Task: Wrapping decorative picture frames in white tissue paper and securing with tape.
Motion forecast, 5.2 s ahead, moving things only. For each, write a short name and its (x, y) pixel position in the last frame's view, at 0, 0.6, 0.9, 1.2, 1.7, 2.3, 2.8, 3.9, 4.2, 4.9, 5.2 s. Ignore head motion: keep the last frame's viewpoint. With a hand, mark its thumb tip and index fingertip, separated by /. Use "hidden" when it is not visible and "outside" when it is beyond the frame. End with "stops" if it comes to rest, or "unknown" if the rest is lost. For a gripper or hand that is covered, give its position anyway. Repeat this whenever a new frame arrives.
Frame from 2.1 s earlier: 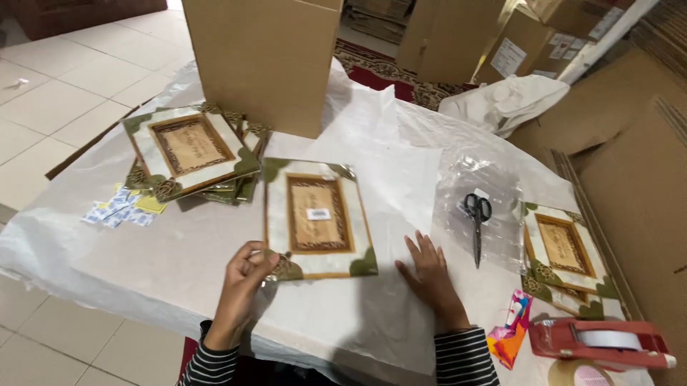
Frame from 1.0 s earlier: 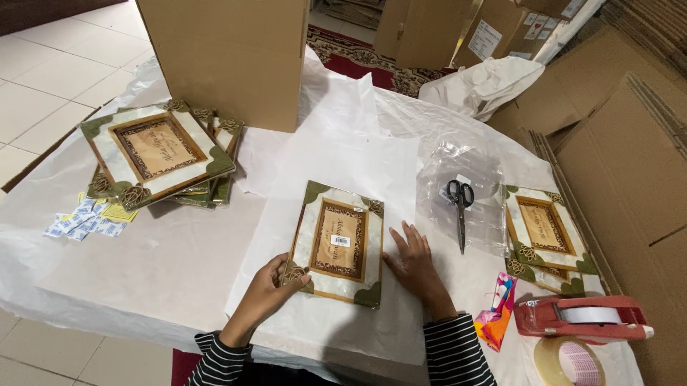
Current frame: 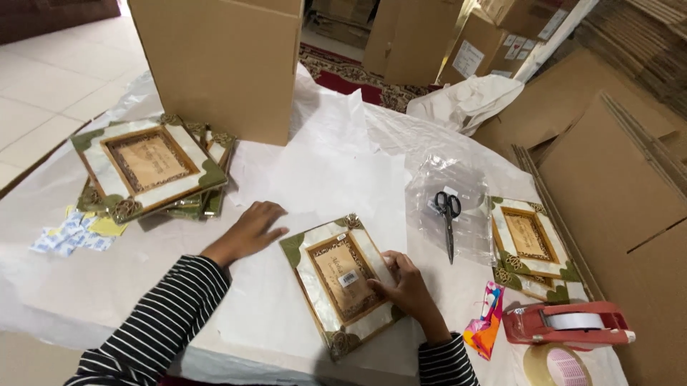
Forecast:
white picture frame with green corners and barcode sticker: (346, 279) (342, 270) (327, 252) (327, 252) (329, 248) (327, 237) (329, 233) (334, 232) stops
left hand: (285, 232)/(286, 216) (269, 225)/(282, 223) (269, 221)/(279, 215) (276, 227)/(283, 214) (261, 271)/(281, 218) (276, 283)/(282, 217) (275, 272)/(281, 213) (382, 238)/(384, 207) (390, 218)/(392, 200) (381, 200)/(379, 192) (383, 203)/(376, 183)
right hand: (366, 282)/(381, 254) (372, 269)/(377, 236) (347, 232)/(346, 205) (348, 232)/(349, 212) (370, 297)/(376, 237) (359, 295)/(368, 243) (355, 288)/(367, 246) (379, 265)/(384, 243) (372, 269)/(375, 269) (359, 298)/(355, 294) (346, 307)/(346, 302)

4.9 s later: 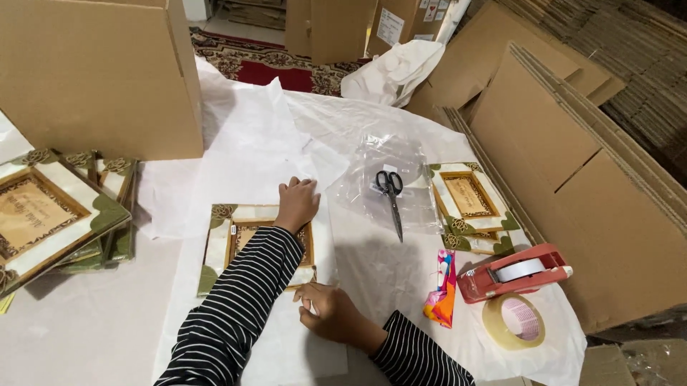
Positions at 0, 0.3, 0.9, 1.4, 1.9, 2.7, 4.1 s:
left hand: (318, 193)/(315, 185) (321, 196)/(310, 176) (326, 187)/(318, 166) (328, 178)/(318, 156) (267, 205)/(249, 175) (239, 262)/(227, 219) (300, 340)/(313, 289)
right hand: (307, 307)/(301, 305) (294, 322)/(293, 316) (289, 355)/(319, 302) (291, 357)/(317, 311) (290, 363)/(315, 314) (309, 350)/(330, 303) (287, 261)/(305, 220)

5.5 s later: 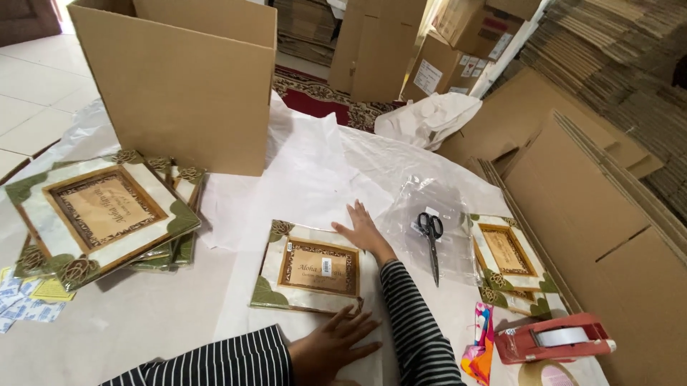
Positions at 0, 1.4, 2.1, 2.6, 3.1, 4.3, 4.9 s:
left hand: (359, 384)/(382, 346) outside/(386, 361) stops
right hand: (329, 224)/(348, 209) (370, 236)/(368, 242) (356, 249)/(366, 235) (338, 217)/(360, 203) (335, 203)/(355, 195) (349, 279)/(361, 253) (350, 279)/(360, 253)

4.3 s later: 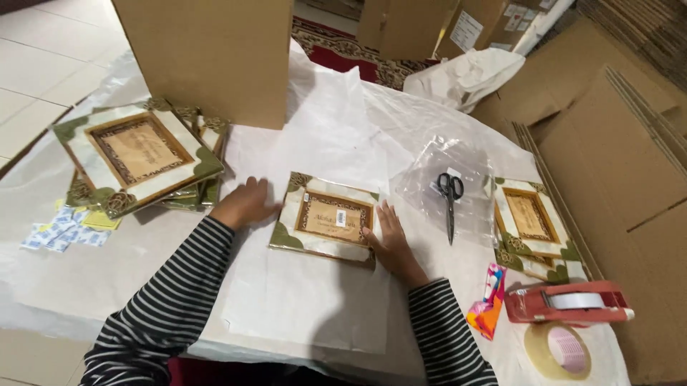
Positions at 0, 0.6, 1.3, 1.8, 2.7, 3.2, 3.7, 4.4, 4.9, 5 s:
left hand: (286, 205)/(270, 177) (276, 225)/(288, 189) (319, 198)/(302, 171) (303, 166)/(306, 154) (348, 159)/(335, 132) (309, 200)/(300, 175) (289, 283)/(293, 235) (273, 304)/(283, 306) (320, 247)/(297, 212) (324, 239)/(296, 205)

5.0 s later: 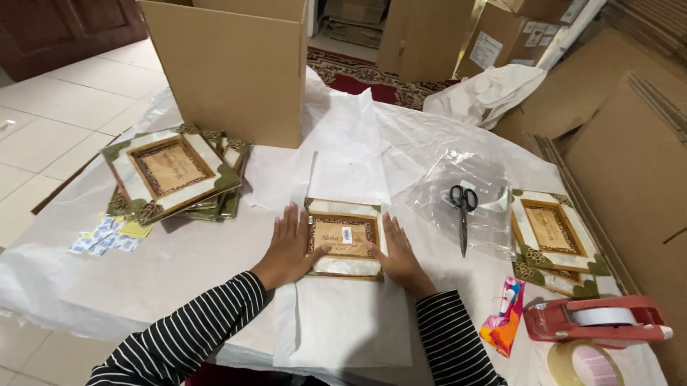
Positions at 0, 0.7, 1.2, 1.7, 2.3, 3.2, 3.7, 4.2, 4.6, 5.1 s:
left hand: (329, 246)/(305, 215) (328, 182)/(304, 177) (326, 155)/(308, 156) (295, 239)/(277, 208) (292, 241)/(294, 222) (324, 307)/(298, 271) (277, 295)/(286, 273) (282, 291)/(288, 281) (274, 287)/(288, 279) (276, 288)/(289, 281)
right hand: (365, 244)/(382, 216) (365, 244)/(382, 216) (367, 245)/(382, 215) (364, 243)/(381, 214) (364, 243)/(379, 217) (368, 244)/(381, 215) (368, 244)/(380, 217) (376, 258)/(382, 236) (397, 261)/(398, 255) (385, 267)/(385, 258)

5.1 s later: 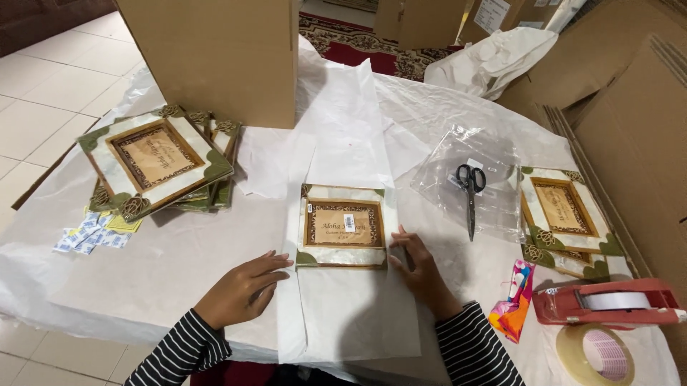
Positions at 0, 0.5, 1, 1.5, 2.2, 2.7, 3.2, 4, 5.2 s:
left hand: (277, 284)/(290, 276) (276, 286)/(288, 279) (277, 290)/(288, 279) (281, 300)/(288, 280) (276, 288)/(289, 281) (289, 248)/(295, 246) (293, 218)/(294, 222) (294, 212)/(293, 212) (300, 205)/(292, 180)
right hand: (391, 257)/(390, 246) (409, 267)/(396, 259) (400, 289)/(387, 272) (410, 286)/(397, 273) (405, 286)/(390, 275) (406, 247)/(408, 257) (393, 222)/(393, 223) (390, 216)/(389, 211) (389, 215)/(393, 187)

